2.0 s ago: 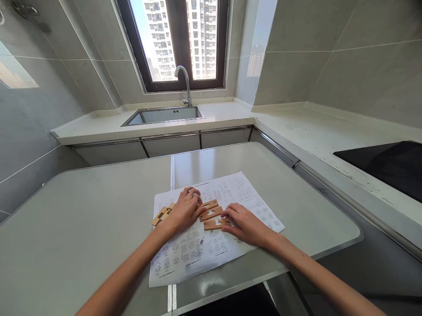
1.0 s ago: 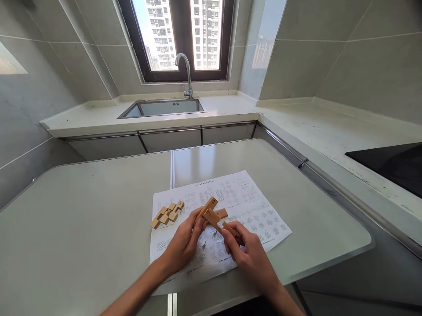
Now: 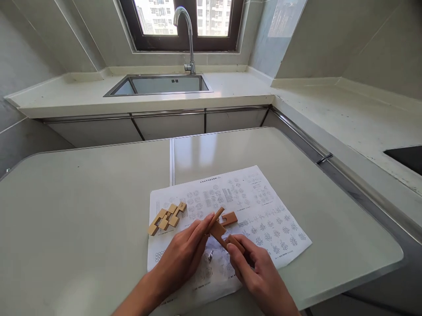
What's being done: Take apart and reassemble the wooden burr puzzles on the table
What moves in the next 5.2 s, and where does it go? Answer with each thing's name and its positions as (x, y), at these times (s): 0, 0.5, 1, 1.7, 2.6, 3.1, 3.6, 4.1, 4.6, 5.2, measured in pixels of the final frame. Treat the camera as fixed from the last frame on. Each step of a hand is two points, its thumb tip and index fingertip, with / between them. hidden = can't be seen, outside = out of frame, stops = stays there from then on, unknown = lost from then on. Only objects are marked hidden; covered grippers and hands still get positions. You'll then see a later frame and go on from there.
flat brown slotted puzzle piece: (213, 220) (212, 220) (210, 220) (209, 219) (217, 225) (216, 224) (214, 222) (205, 212) (207, 217) (212, 226)
flat brown notched puzzle piece marked 1: (226, 239) (224, 236) (222, 237) (221, 236) (217, 232) (217, 232) (211, 230) (206, 225) (209, 229) (212, 240)
left hand: (205, 239)/(216, 215) (203, 236)/(213, 212) (202, 237)/(212, 213) (201, 236)/(209, 214) (206, 241)/(216, 219) (203, 241)/(216, 221) (203, 239)/(214, 219) (197, 229)/(203, 207) (199, 231)/(205, 212) (204, 238)/(213, 225)
right hand: (227, 245)/(226, 260) (225, 242)/(228, 261) (221, 242)/(224, 259) (220, 242)/(218, 253) (215, 238)/(211, 242) (214, 240)/(210, 242) (220, 235)/(212, 238) (229, 226)/(223, 217) (233, 219)/(235, 219) (236, 220)/(230, 216)

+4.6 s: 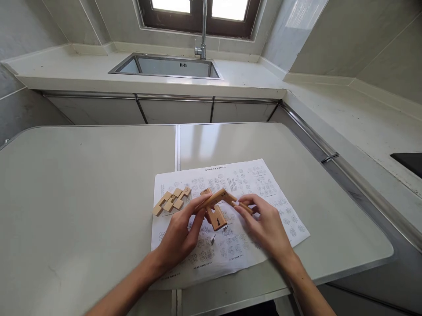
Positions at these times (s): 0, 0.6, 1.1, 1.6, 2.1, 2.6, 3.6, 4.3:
flat brown slotted puzzle piece: (213, 199) (218, 208) (222, 211) (225, 221) (221, 225) (223, 223) (263, 170) (263, 173)
flat brown notched puzzle piece marked 1: (214, 211) (217, 221) (219, 224) (223, 233) (220, 236) (223, 228) (263, 171) (263, 173)
flat brown notched puzzle piece: (238, 204) (237, 203) (228, 214) (222, 221) (218, 224) (220, 222) (263, 171) (263, 173)
left hand: (204, 213)/(212, 194) (211, 218)/(218, 208) (213, 220)/(220, 210) (216, 224)/(220, 208) (219, 279)/(226, 210) (221, 269)/(222, 202) (227, 245)/(227, 213) (228, 246)/(229, 215)
right hand: (237, 205)/(238, 205) (243, 204)/(235, 201) (235, 217)/(227, 208) (231, 230)/(225, 226) (229, 234)/(227, 234) (232, 231)/(228, 231) (265, 175)/(270, 174) (263, 176)/(268, 176)

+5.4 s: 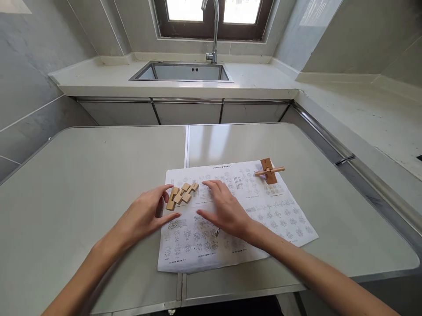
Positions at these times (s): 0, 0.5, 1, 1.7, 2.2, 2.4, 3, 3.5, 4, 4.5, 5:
light wooden notched block: (172, 199) (181, 200) (205, 200) (205, 196) (211, 201) (211, 200) (211, 201) (213, 203) (200, 188) (203, 190) (205, 192)
light wooden notched bar: (191, 193) (195, 194) (218, 195) (230, 191) (227, 188) (220, 196) (213, 196) (211, 197) (198, 186) (201, 186) (203, 187)
light wooden notched block marked 2: (181, 194) (189, 193) (211, 193) (212, 185) (212, 185) (212, 185) (212, 185) (212, 185) (212, 185) (217, 192) (221, 189)
left hand: (181, 214)/(174, 189) (189, 213)/(185, 182) (209, 217)/(209, 180) (207, 211)/(202, 186) (213, 217)/(208, 192) (212, 216)/(208, 191) (213, 217)/(208, 192) (215, 222)/(211, 194) (205, 201)/(194, 182) (208, 203)/(198, 183) (209, 207)/(200, 184)
right hand: (201, 210)/(200, 183) (196, 205)/(192, 182) (221, 206)/(214, 183) (233, 199)/(225, 184) (232, 182)/(223, 196) (226, 196)/(215, 192) (221, 201)/(218, 193) (219, 203)/(220, 195) (219, 201)/(215, 189) (217, 204)/(214, 193) (224, 195)/(217, 188)

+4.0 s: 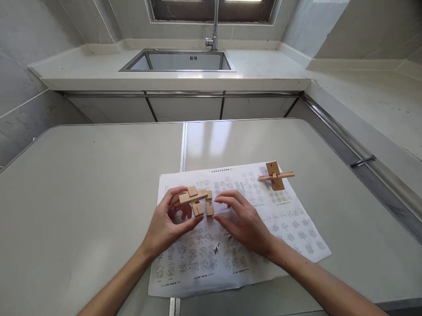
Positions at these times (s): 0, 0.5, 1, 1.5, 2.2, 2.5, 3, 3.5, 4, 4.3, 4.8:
light wooden notched block: (196, 201) (199, 204) (202, 207) (207, 215) (210, 220) (211, 223) (214, 213) (248, 174) stops
light wooden notched bar: (193, 197) (197, 198) (199, 200) (204, 209) (207, 213) (209, 219) (212, 211) (249, 173) stops
light wooden notched block marked 2: (210, 204) (216, 204) (220, 203) (217, 214) (214, 216) (214, 220) (218, 212) (248, 176) stops
left hand: (201, 216)/(190, 192) (205, 218)/(194, 193) (207, 222)/(196, 195) (207, 226)/(205, 203) (210, 235)/(207, 205) (214, 239)/(211, 206) (209, 230)/(207, 197) (197, 207)/(199, 198) (186, 201)/(187, 202) (183, 200)/(183, 205) (171, 204)/(149, 215)
right hand: (218, 215)/(213, 201) (216, 216)/(212, 204) (224, 207)/(216, 200) (220, 218)/(217, 213) (223, 216)/(218, 205) (219, 218)/(217, 219) (224, 210)/(224, 224) (249, 174)/(249, 185) (252, 173)/(248, 182) (251, 172)/(248, 182) (278, 225)/(276, 238)

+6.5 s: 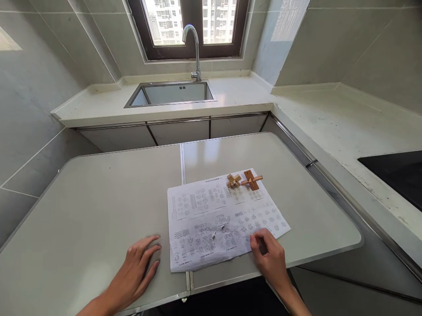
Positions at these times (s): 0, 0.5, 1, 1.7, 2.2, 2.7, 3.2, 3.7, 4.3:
left hand: (152, 261)/(160, 248) (152, 271)/(167, 249) (152, 272)/(169, 250) (153, 273)/(169, 249) (154, 273)/(170, 249) stops
right hand: (250, 237)/(253, 245) (241, 238)/(241, 218) (237, 238)/(235, 217) (237, 239)/(235, 217) unknown

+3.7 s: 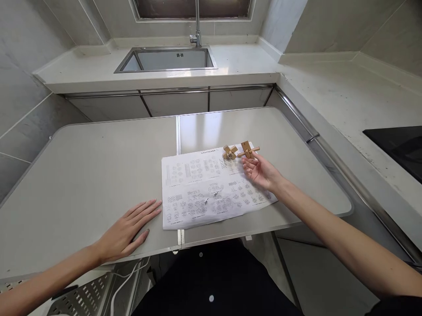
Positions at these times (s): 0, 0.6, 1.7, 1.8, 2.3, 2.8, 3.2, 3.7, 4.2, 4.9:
flat brown slotted puzzle piece: (249, 152) (252, 149) (189, 165) (189, 165) (188, 167) (189, 165) (189, 166) (189, 166) stops
flat brown notched puzzle piece marked 1: (248, 151) (251, 149) (188, 165) (188, 165) (188, 167) stops
flat brown notched puzzle piece: (248, 153) (251, 151) (192, 166) (191, 165) (188, 166) (189, 164) (189, 165) (188, 165) (185, 169) (185, 170)
right hand: (250, 152)/(246, 159) (247, 148)/(248, 154) (190, 175)/(193, 182) (190, 174)/(193, 182) (190, 176)/(196, 184) (196, 169)/(195, 167) (197, 167)/(197, 168) (196, 168)/(196, 169) (197, 169)/(193, 171) (197, 169)/(192, 170)

